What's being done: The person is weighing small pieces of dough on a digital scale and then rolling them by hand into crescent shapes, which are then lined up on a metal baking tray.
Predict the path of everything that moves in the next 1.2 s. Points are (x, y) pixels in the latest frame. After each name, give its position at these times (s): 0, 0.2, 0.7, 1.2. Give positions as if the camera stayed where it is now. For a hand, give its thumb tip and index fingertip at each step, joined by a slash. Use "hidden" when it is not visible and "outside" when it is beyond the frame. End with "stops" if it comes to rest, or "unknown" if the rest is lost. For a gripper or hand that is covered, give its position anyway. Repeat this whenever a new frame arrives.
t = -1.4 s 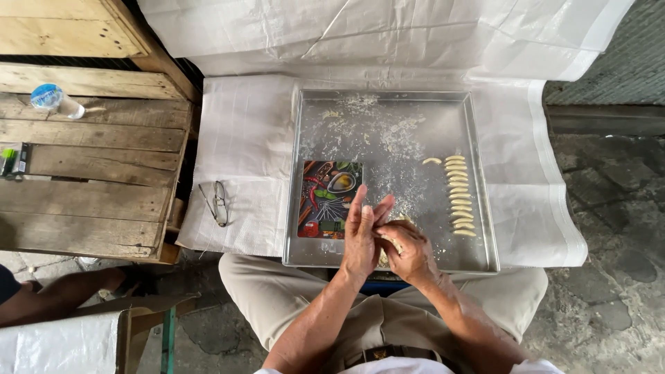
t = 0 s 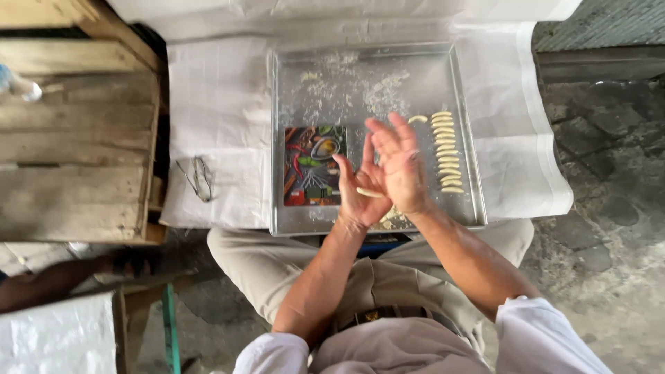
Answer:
small rolled dough piece: (369, 192) (368, 193) (385, 187) (397, 183)
left hand: (331, 158)/(372, 131) (325, 158)/(364, 129) (370, 170)/(382, 172) (383, 179)/(389, 178)
right hand: (392, 149)/(387, 120) (372, 201)/(374, 177) (398, 185)/(394, 185) (406, 182)/(402, 180)

